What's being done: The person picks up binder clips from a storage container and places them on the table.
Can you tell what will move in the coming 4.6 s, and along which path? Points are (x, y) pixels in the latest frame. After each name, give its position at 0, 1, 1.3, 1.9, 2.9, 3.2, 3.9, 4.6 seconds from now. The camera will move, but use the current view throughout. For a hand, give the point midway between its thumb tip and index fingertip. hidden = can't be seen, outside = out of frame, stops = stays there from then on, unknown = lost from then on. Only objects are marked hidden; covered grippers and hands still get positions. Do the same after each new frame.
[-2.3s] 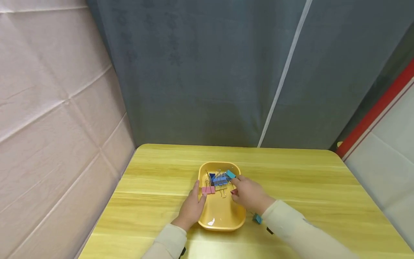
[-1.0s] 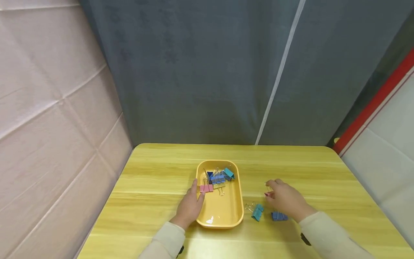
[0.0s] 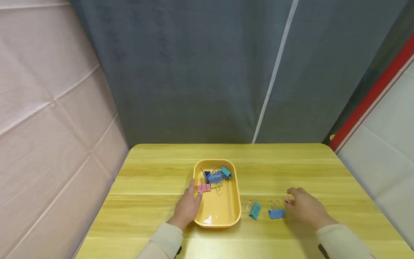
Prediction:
pink binder clip: (289, 201) (293, 211) (293, 211) hidden hidden hidden hidden hidden
right hand: (288, 200) (295, 211) (294, 211) (294, 212) (294, 209) (295, 207) (284, 195) (256, 185)

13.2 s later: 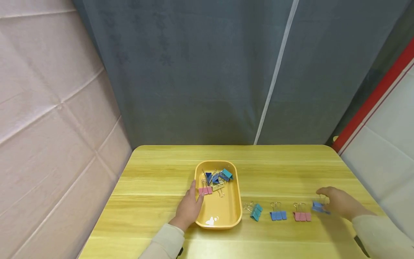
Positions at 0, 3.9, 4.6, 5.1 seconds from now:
blue binder clip: (320, 207) (322, 218) stops
right hand: (323, 203) (315, 203) (287, 183) (262, 175)

